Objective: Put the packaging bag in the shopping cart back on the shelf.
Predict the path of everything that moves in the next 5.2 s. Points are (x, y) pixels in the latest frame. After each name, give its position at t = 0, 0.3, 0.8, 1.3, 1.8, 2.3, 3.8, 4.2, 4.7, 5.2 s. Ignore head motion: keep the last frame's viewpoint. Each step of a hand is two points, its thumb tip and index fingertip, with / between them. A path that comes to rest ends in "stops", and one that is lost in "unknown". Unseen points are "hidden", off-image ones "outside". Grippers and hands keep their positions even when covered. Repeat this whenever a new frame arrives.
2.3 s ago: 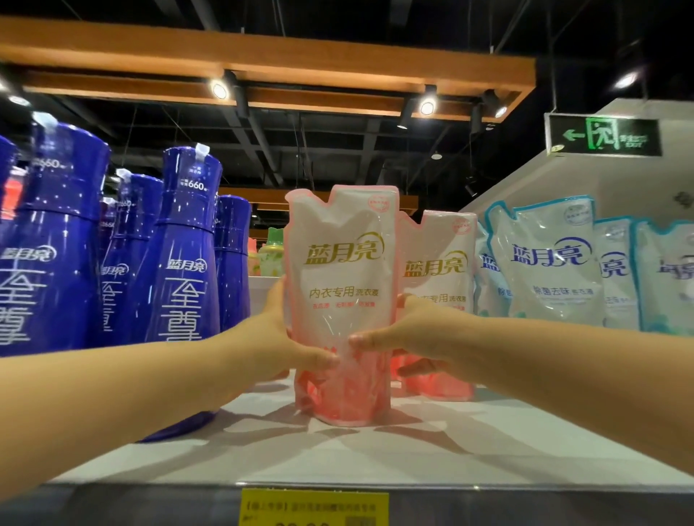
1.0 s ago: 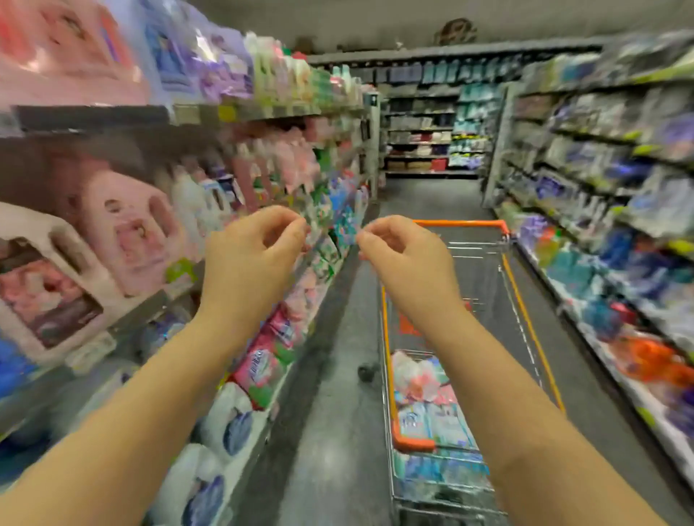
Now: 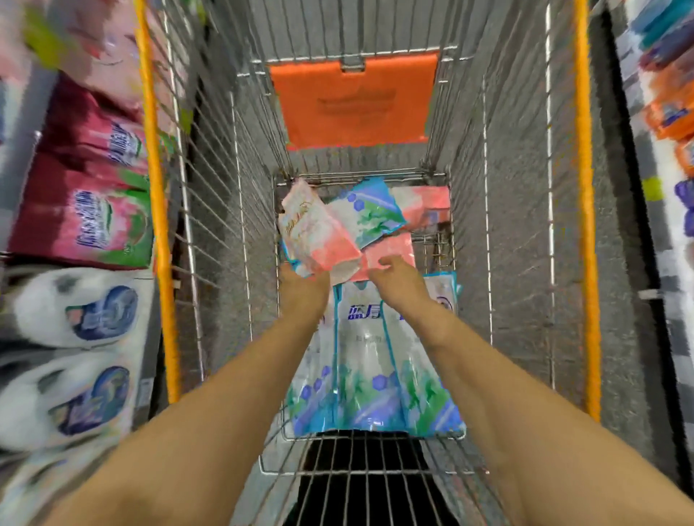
pink and white detergent pouch: (318, 233) (314, 234) (320, 248) (194, 106) hidden hidden hidden hidden hidden hidden
left hand: (329, 264)/(301, 262) (307, 241)/(307, 261) (305, 246)/(316, 254) (155, 115)/(170, 97) unknown
right hand: (369, 269)/(377, 260) (330, 235)/(350, 225) (315, 266)/(333, 243) (205, 177)/(236, 104) unknown

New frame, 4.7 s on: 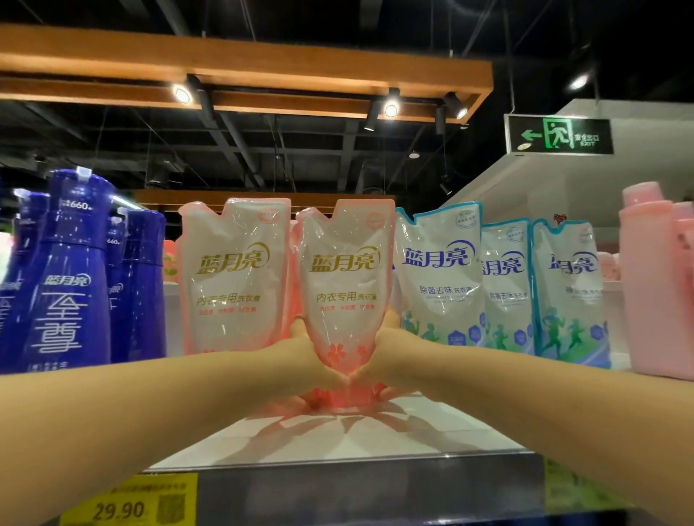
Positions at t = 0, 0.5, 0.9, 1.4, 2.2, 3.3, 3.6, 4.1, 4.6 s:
pink and white detergent pouch: (346, 302) (346, 300) (341, 287) stops
right hand: (362, 371)/(369, 366) (353, 341)/(399, 281) (387, 323)/(381, 307) unknown

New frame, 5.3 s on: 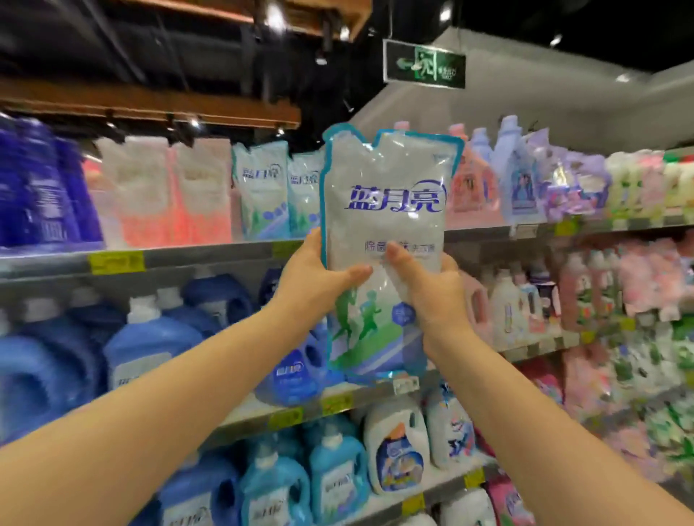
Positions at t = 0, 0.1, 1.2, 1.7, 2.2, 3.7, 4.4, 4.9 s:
blue-edged white detergent pouch: (384, 252) (344, 223) (316, 181) (319, 194) (312, 195) stops
left hand: (370, 269)/(351, 235) (332, 243)/(317, 213) (312, 186)/(300, 173) (316, 209)/(294, 187) (312, 215)/(287, 192) (352, 212)/(357, 223) outside outside
right hand: (388, 248)/(404, 247) (347, 220)/(364, 219) (311, 168)/(320, 181) (318, 216)/(333, 196) (310, 215)/(328, 193) (360, 215)/(358, 223) outside outside

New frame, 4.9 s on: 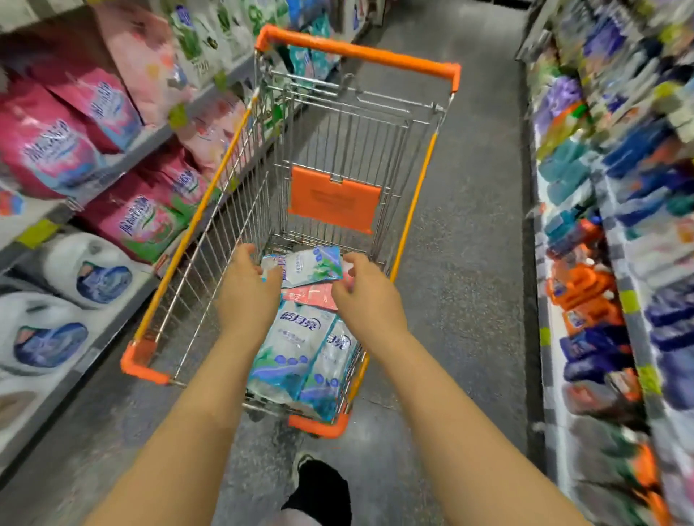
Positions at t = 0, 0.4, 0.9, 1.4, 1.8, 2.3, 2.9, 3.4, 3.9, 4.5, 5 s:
blue-edged white detergent pouch: (293, 349) (293, 349) (301, 341) (292, 294) (241, 238) hidden hidden hidden hidden hidden hidden
left hand: (273, 262)/(249, 243) (277, 321)/(245, 311) (290, 324)/(274, 340) (276, 285)/(279, 304) (216, 231)/(229, 244) unknown
right hand: (339, 282)/(343, 255) (289, 324)/(314, 325) (291, 337)/(314, 360) (287, 301)/(300, 308) (232, 246)/(253, 250) unknown

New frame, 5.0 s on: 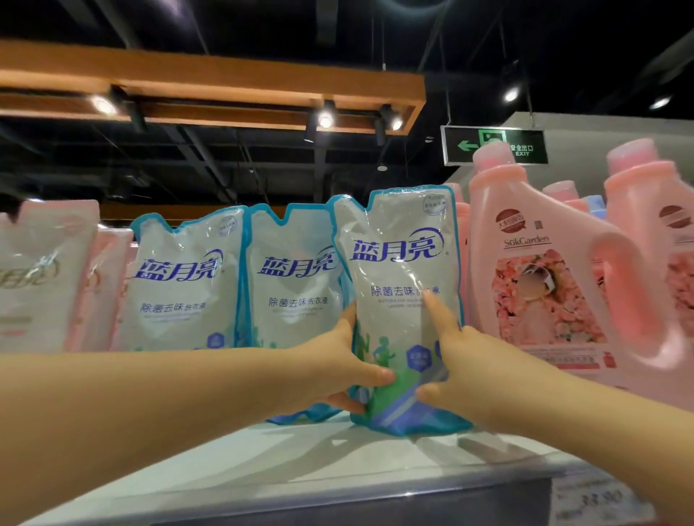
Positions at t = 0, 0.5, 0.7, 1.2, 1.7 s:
left hand: (391, 377)/(368, 301) (398, 367)/(361, 305) (391, 365)/(352, 313) (340, 263)/(355, 262) (339, 230)/(344, 187)
right hand: (412, 382)/(415, 282) (403, 376)/(416, 292) (405, 374)/(417, 295) (408, 367)/(415, 311) (347, 294)/(334, 241)

